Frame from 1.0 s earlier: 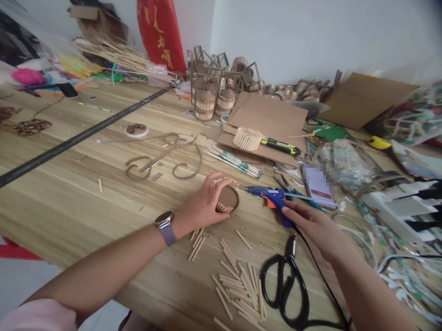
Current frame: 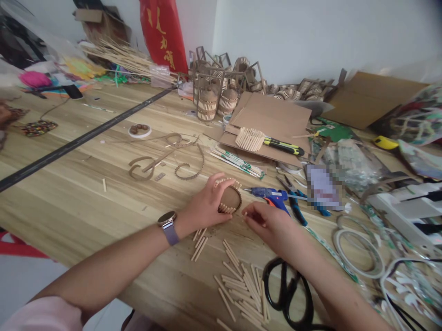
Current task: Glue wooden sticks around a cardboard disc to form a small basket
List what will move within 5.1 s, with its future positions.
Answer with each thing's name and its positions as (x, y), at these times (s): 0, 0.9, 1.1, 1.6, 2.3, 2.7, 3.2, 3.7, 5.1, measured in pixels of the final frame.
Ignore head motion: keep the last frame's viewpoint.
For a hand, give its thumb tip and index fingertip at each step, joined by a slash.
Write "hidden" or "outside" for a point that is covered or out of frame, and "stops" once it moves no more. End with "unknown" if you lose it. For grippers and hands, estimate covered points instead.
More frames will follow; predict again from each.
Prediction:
blue hot glue gun: (274, 197) (274, 197) (274, 197) (274, 197) (271, 194) (274, 197) (282, 193) (272, 210) (267, 213)
short wooden stick: (242, 215) (235, 210) (235, 210) (235, 211) hidden hidden hidden hidden hidden
right hand: (248, 218)/(244, 222) (238, 213)/(235, 217) (237, 212)/(236, 216) (237, 212)/(236, 217) (271, 199)/(271, 199) (275, 205)/(279, 212) (276, 210)/(280, 209) (260, 220)/(270, 229) (255, 222)/(249, 216)

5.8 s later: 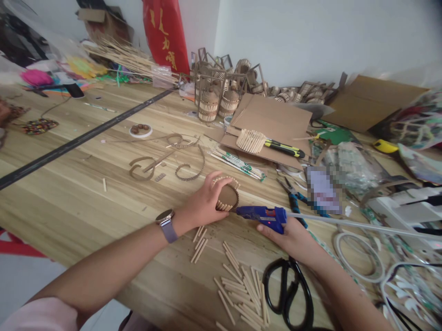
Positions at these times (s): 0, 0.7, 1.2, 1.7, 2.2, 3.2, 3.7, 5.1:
blue hot glue gun: (267, 216) (282, 198) (273, 200) stops
short wooden stick: (231, 252) (231, 252) (231, 252) (226, 247) (240, 216) (235, 217) (235, 217) hidden
left hand: (224, 211)/(233, 180) (224, 213)/(232, 181) (225, 214)/(233, 182) (226, 216)/(234, 183) (227, 222)/(237, 186) (230, 221)/(238, 187) (230, 220)/(238, 187) (226, 225)/(238, 188)
right hand: (256, 225)/(251, 220) (276, 205)/(275, 213) (237, 254)/(234, 254) (236, 248)/(230, 252) (244, 221)/(243, 222) (236, 218)/(237, 223) (236, 218)/(239, 224) (249, 213)/(245, 203)

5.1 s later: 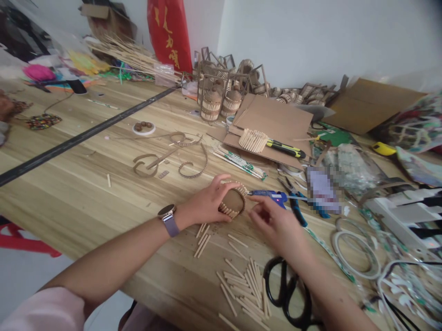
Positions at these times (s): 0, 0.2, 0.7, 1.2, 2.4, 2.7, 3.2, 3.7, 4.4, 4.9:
blue hot glue gun: (274, 198) (275, 198) (274, 199) (291, 192) (276, 228) (273, 228) stops
right hand: (252, 210)/(247, 201) (278, 203)/(281, 200) (273, 209)/(278, 208) (291, 203)/(293, 205) (263, 234)/(258, 232) stops

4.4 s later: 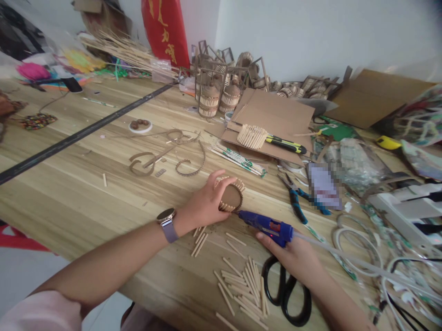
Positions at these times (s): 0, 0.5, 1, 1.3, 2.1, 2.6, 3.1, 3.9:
blue hot glue gun: (271, 226) (271, 226) (285, 206) (276, 204) stops
short wooden stick: (235, 239) (235, 239) (235, 239) (235, 239) (235, 239) (235, 239) (230, 232) (234, 208)
right hand: (258, 231)/(255, 232) (258, 231)/(256, 230) (280, 213)/(277, 220) (288, 215)/(289, 212) (290, 239)/(291, 231) (286, 237)/(286, 234) (238, 234)/(231, 237) (237, 211)/(236, 212)

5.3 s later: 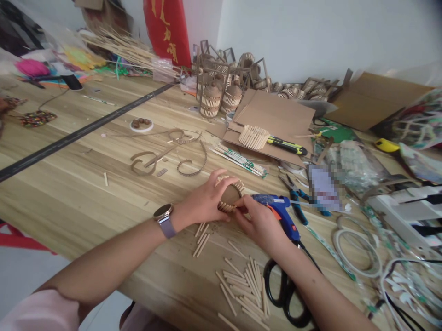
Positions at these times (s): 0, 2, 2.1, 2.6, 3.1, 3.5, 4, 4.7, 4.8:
blue hot glue gun: (278, 203) (278, 203) (278, 203) (280, 200) (290, 214) (278, 223) (274, 222) stops
right hand: (236, 210)/(236, 212) (230, 295)/(225, 284) (256, 241)/(254, 243) (279, 214)/(283, 212) (276, 220)/(273, 222) (264, 227)/(260, 227) (262, 224)/(256, 226) stops

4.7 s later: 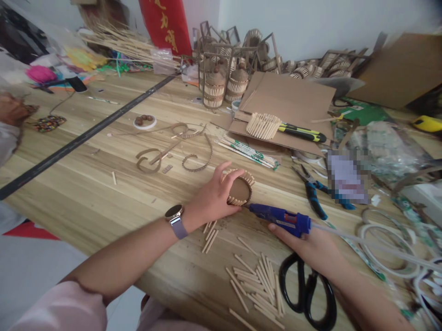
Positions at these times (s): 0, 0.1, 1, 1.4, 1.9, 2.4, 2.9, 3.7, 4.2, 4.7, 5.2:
blue hot glue gun: (285, 220) (285, 219) (284, 220) (285, 219) (287, 219) (290, 192) (289, 191) (289, 191) (289, 191) (289, 191) (283, 189)
short wooden stick: (247, 246) (247, 246) (247, 246) (247, 246) (247, 246) (247, 246) (240, 238) (246, 205) (243, 204) (242, 204) hidden
left hand: (236, 206)/(243, 172) (236, 206)/(244, 172) (236, 205)/(243, 172) (236, 206)/(244, 172) (237, 207)/(244, 172) (237, 208)/(244, 173) (236, 207)/(244, 173) (239, 209)/(245, 173) (238, 209)/(245, 173) (238, 210)/(245, 173) (238, 215)/(245, 172)
right hand: (272, 222)/(266, 224) (271, 222)/(266, 223) (272, 222)/(268, 223) (272, 222)/(267, 221) (273, 220)/(269, 221) (300, 205)/(300, 203) (246, 246)/(233, 247) (250, 206)/(245, 206) (248, 205)/(244, 206) (246, 203)/(244, 205) (283, 193)/(287, 197)

